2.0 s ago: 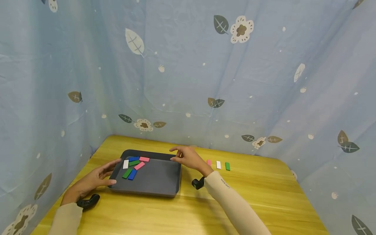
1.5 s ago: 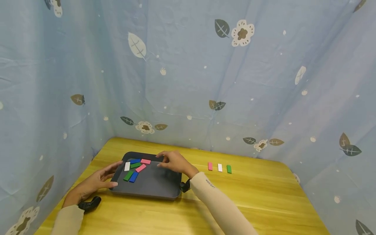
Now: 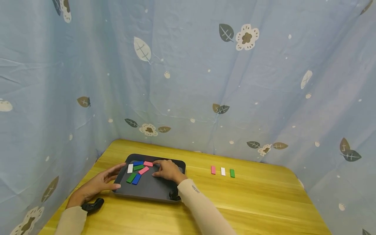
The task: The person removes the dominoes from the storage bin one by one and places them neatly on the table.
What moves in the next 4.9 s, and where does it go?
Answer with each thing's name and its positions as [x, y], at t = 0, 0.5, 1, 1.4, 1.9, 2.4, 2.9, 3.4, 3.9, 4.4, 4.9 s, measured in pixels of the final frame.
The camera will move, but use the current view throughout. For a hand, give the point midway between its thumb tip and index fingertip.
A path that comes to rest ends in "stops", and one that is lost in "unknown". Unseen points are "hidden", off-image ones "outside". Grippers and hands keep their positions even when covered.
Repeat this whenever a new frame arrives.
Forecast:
pink domino: [148, 164] [150, 167] [151, 170] [152, 171] [157, 169] [165, 163] [177, 162] [191, 161] [206, 162] [221, 164] [234, 169]
right hand: [150, 170] [150, 172] [149, 171] [150, 172] [155, 169] [163, 164] [175, 162] [189, 161] [204, 163] [219, 165] [233, 169]

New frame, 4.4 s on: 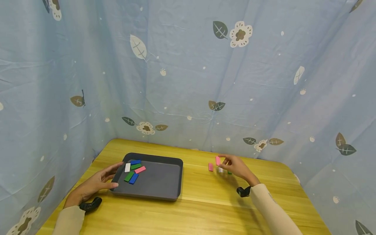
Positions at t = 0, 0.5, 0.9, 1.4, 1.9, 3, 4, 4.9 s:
pink domino: [218, 161] [231, 165] [237, 168] [239, 171] [239, 170] hidden [238, 171] [238, 171]
right hand: [216, 161] [230, 166] [236, 169] [238, 171] [237, 172] [224, 162] [182, 164] [150, 175]

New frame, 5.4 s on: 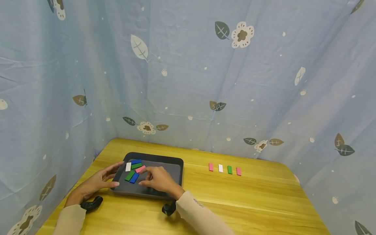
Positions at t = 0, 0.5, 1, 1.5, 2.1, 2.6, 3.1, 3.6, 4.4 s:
blue domino: [134, 178] [134, 178] [134, 178] [133, 178] [135, 178] [138, 173] [148, 167] [163, 165] [187, 163]
right hand: [136, 179] [133, 179] [133, 178] [131, 180] [132, 179] [135, 174] [146, 168] [161, 166] [184, 163]

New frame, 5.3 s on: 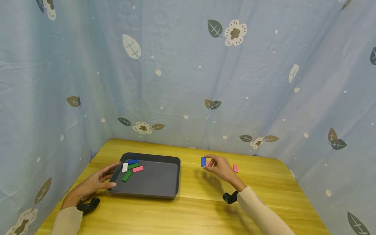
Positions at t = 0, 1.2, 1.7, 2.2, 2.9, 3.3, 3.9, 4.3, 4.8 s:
blue domino: [204, 162] [227, 167] [239, 168] [244, 170] stops
right hand: [202, 163] [226, 168] [237, 169] [243, 170] [243, 171] [241, 163] [222, 156] [208, 154] [191, 154]

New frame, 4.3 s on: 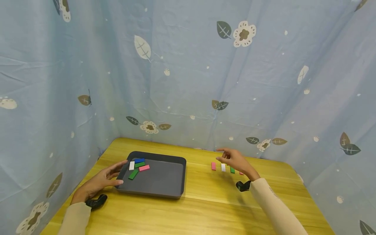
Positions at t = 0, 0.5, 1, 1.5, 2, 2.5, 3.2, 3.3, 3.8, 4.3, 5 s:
right hand: [214, 155] [197, 155] [179, 157] [164, 161] [155, 165] [150, 166] [149, 169] [149, 169] [146, 173] [141, 174] [140, 174]

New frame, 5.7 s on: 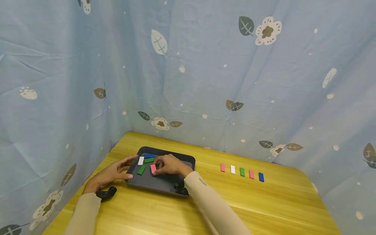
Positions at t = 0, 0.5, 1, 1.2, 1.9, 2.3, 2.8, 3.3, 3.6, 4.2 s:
pink domino: [153, 169] [168, 162] [182, 162] [187, 161] [200, 164] [208, 167] [216, 173] [223, 181] stops
right hand: [152, 170] [165, 164] [179, 162] [184, 163] [197, 164] [206, 168] [215, 174] [220, 182] stops

